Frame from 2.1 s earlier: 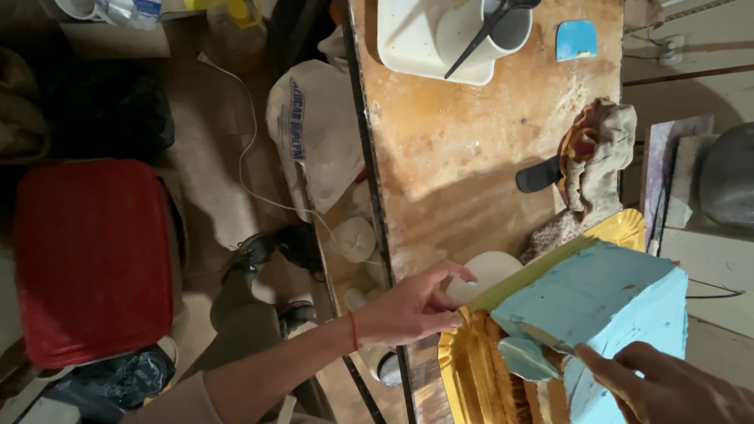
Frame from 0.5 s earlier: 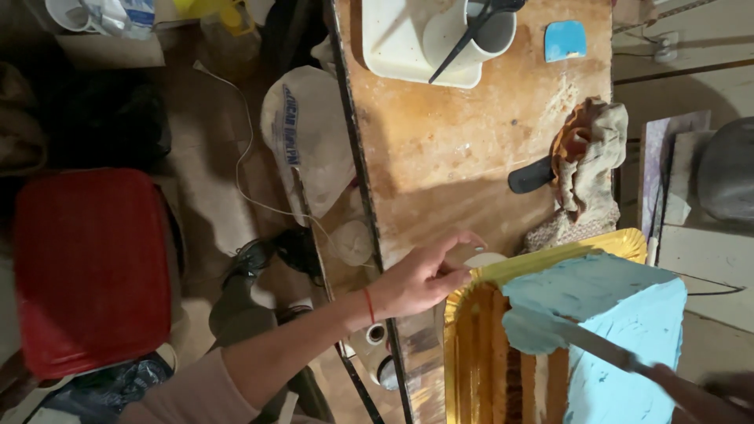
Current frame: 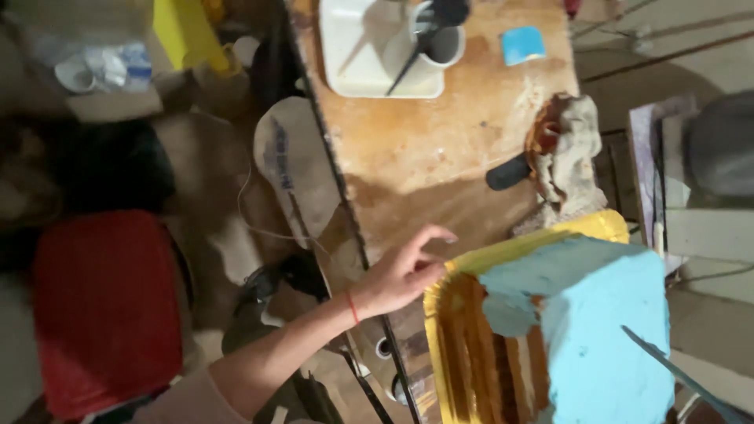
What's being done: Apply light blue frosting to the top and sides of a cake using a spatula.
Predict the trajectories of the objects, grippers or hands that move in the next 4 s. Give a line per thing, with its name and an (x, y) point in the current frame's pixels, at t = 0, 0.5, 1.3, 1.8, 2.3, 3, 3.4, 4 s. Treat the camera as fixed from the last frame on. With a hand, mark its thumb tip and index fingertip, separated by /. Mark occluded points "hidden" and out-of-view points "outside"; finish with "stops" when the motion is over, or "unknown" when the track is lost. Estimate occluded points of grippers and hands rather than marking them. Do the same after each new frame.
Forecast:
metal icing spatula: hidden hidden outside outside outside (586, 341) (565, 361) (602, 352)
blue frosted cake on gold tray: (560, 330) (540, 330) (509, 310) (518, 315) (537, 352) (556, 341) (561, 334) (548, 315)
left hand: (442, 269)/(451, 242) (414, 267)/(414, 237) (403, 288)/(394, 252) (409, 292)/(400, 256) (400, 287)/(391, 246) (411, 288)/(405, 243) stops

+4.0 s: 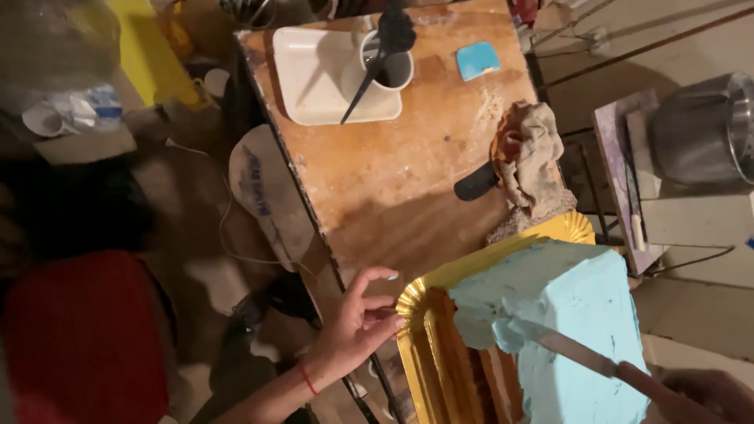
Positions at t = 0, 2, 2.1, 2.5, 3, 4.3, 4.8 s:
metal icing spatula: (591, 359) hidden (620, 239) (614, 240) (539, 273) hidden (575, 288)
blue frosted cake on gold tray: (530, 336) (507, 311) (508, 311) (506, 310) (500, 307) (508, 314) (508, 312)
left hand: (401, 320)/(396, 278) (402, 325)/(397, 286) (403, 325)/(397, 287) (402, 324)/(395, 287) (401, 318)/(394, 282) (429, 251)/(421, 222) (426, 260)/(418, 232)

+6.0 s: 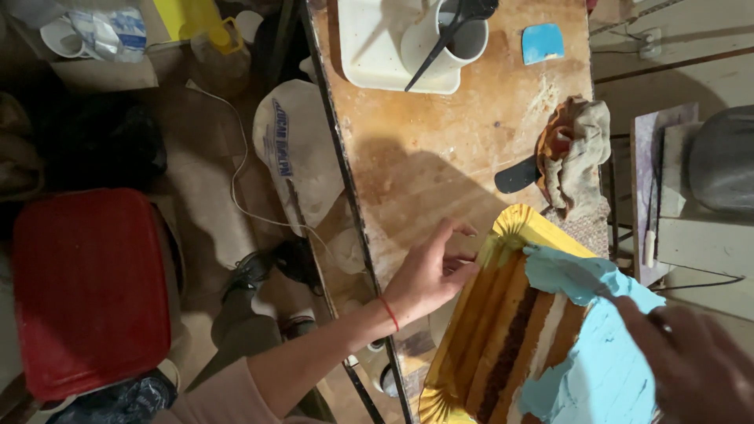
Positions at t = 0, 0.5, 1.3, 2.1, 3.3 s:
metal icing spatula: (601, 290) (622, 281) (591, 273) (648, 415) outside
blue frosted cake on gold tray: (560, 336) (559, 337) (557, 334) (558, 332) (511, 309)
left hand: (475, 267)/(472, 235) (474, 269)/(471, 238) (475, 265)/(471, 236) (460, 251)/(455, 218) (379, 391)/(371, 372)
right hand: (656, 346)/(624, 307) (668, 342)/(652, 301) (637, 323)/(611, 287) outside outside

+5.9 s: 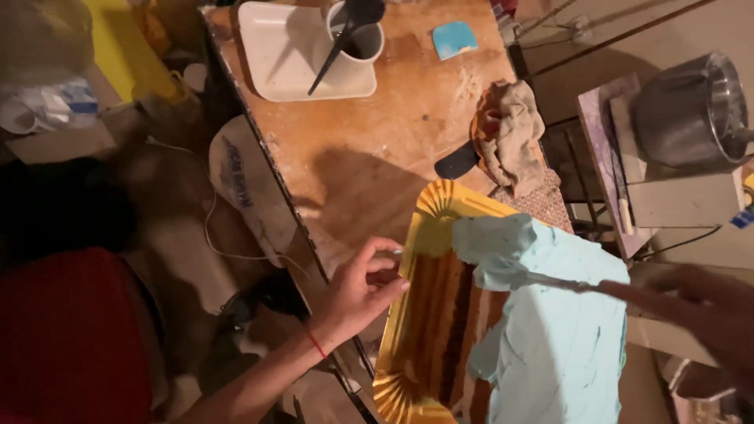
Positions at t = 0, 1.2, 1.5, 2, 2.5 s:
metal icing spatula: hidden (574, 282) (531, 290) (568, 277) (519, 255)
blue frosted cake on gold tray: (512, 318) (516, 309) (513, 304) (511, 301) (505, 304)
left hand: (406, 283)/(400, 253) (408, 280)/(403, 252) (409, 267)/(408, 238) stops

